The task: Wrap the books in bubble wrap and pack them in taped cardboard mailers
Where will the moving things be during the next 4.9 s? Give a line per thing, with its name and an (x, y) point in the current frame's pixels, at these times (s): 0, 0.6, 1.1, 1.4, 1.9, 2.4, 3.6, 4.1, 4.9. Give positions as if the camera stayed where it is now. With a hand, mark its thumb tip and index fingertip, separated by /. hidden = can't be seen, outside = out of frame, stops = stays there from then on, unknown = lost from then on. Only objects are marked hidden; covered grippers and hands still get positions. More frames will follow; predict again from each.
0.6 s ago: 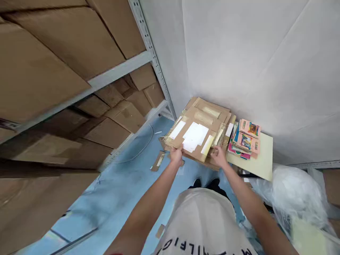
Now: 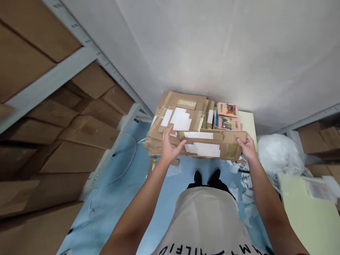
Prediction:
small cardboard mailer box: (208, 145) (315, 208) outside outside outside outside outside outside outside
left hand: (186, 141)/(175, 128) (294, 183)/(291, 184) outside outside outside (334, 204)/(335, 205) (320, 208)/(329, 206) (322, 221)/(334, 220) (327, 233)/(334, 233)
right hand: (237, 138)/(239, 134) (332, 226)/(329, 225) outside outside outside outside outside (339, 254)/outside outside

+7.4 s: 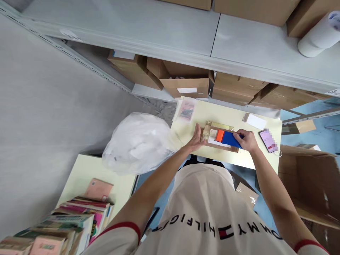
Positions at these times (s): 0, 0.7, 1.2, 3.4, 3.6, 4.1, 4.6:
small cardboard mailer box: (218, 137) (212, 135) (210, 136) (219, 126) (217, 134) (216, 135) (217, 131)
blue and orange tape dispenser: (228, 138) (242, 141) (249, 143) (250, 146) stops
left hand: (213, 145)/(204, 124) (199, 146)/(202, 124) (226, 150)/(229, 135) (197, 137)/(196, 133) (195, 128)/(194, 129) (199, 132)/(199, 126) (204, 140)/(200, 125)
right hand: (234, 133)/(235, 137) (246, 137)/(247, 140) (249, 138)/(249, 142) (233, 147)/(234, 140) (239, 141)/(240, 139) (237, 140)/(235, 139) (231, 133)/(236, 122)

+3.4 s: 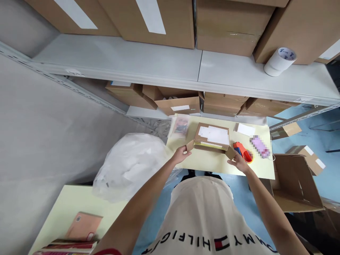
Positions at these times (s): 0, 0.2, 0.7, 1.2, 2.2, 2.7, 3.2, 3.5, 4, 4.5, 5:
small cardboard mailer box: (212, 137) (212, 146) (211, 147) (211, 142) (214, 146) (213, 147) (211, 145) stops
small plastic-wrapped packet: (181, 126) (181, 126) (181, 126) (181, 126) (179, 126) (182, 126) (181, 126) (176, 129) (208, 136) (212, 144) (208, 142)
left hand: (193, 150)/(191, 147) (190, 142)/(189, 143) (194, 145)/(194, 140) (199, 153)/(194, 139) (178, 136)/(173, 132) (178, 136)/(176, 133) (181, 135)/(178, 132) (169, 134)/(170, 131) (192, 132)/(196, 130) (204, 141)/(207, 137) (190, 143)/(185, 136)
right hand: (228, 156)/(228, 149) (233, 150)/(234, 147) (231, 149)/(229, 148) (224, 143)/(228, 132) (221, 155)/(234, 145) (220, 156)/(232, 146) (220, 156)/(230, 144) (219, 153)/(229, 143) (219, 151)/(229, 141) (219, 153)/(229, 142) (230, 147)/(236, 140)

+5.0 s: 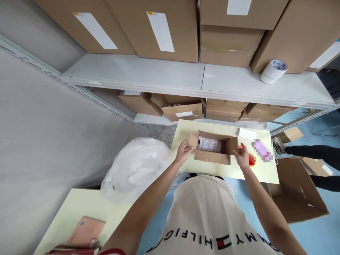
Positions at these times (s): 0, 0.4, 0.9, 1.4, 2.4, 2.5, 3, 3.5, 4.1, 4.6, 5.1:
blue and orange tape dispenser: (249, 157) (249, 157) (249, 157) (249, 157) (238, 142) (230, 144) (224, 146) (224, 147) (229, 148) stops
left hand: (194, 146)/(189, 140) (198, 168)/(202, 149) (197, 148)/(198, 141) (202, 149)/(205, 139) (206, 156)/(212, 146) (207, 159)/(212, 148) (212, 139)/(213, 142) (212, 141)/(212, 144) (196, 140)/(196, 144) (196, 145)/(196, 144) unknown
right hand: (232, 149)/(238, 143) (230, 157)/(225, 150) (228, 150)/(230, 143) (227, 150)/(225, 141) (245, 140)/(242, 142) (236, 138)/(234, 142) (227, 139)/(228, 144) (228, 140)/(228, 145) (232, 142)/(232, 147) stops

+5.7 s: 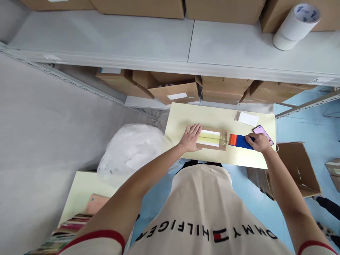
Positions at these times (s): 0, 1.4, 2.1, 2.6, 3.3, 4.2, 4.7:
small cardboard mailer box: (209, 138) (204, 138) (203, 139) (203, 137) (204, 134) (222, 133) (220, 138)
blue and orange tape dispenser: (241, 142) (246, 139) (245, 147) (242, 147) (241, 144) (240, 148) (220, 160)
left hand: (201, 149)/(202, 127) (209, 141)/(209, 129) (189, 138)/(190, 132) (192, 143)/(188, 130) (198, 133)/(199, 122) (231, 137)/(229, 138) (215, 138)/(214, 137)
right hand: (243, 136)/(243, 139) (248, 146)/(248, 138) (229, 151)/(235, 140) (217, 147)/(224, 137) (237, 147)/(242, 145) (243, 150)/(235, 156) (223, 159)/(214, 166)

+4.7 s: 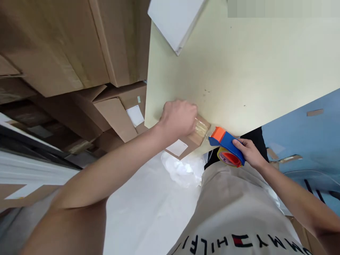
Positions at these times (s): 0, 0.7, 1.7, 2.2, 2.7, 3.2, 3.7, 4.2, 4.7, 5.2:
small cardboard mailer box: (185, 138) (183, 136) (173, 137) (178, 133) (163, 140) (164, 141) (168, 139) (165, 137) (162, 141) (162, 139)
blue and orange tape dispenser: (227, 146) (222, 148) (185, 127) (218, 148) (175, 136) (213, 153) (156, 128) (215, 151) (168, 127) (203, 141)
left hand: (195, 120)/(193, 118) (187, 147)/(193, 130) (178, 123)/(168, 104) (160, 122)/(139, 110) (180, 136)/(164, 120) (178, 136)/(162, 119) (175, 135)/(150, 120) (171, 132)/(144, 119) (174, 135)/(150, 120) (174, 132)/(149, 118)
right hand: (232, 140)/(231, 150) (226, 141)/(221, 147) (204, 127)/(194, 101) (231, 149)/(226, 125) (196, 125)/(182, 104) (228, 154)/(220, 131) (176, 116)/(163, 98) (230, 153)/(223, 131) (185, 116)/(174, 98) (226, 137)/(207, 123)

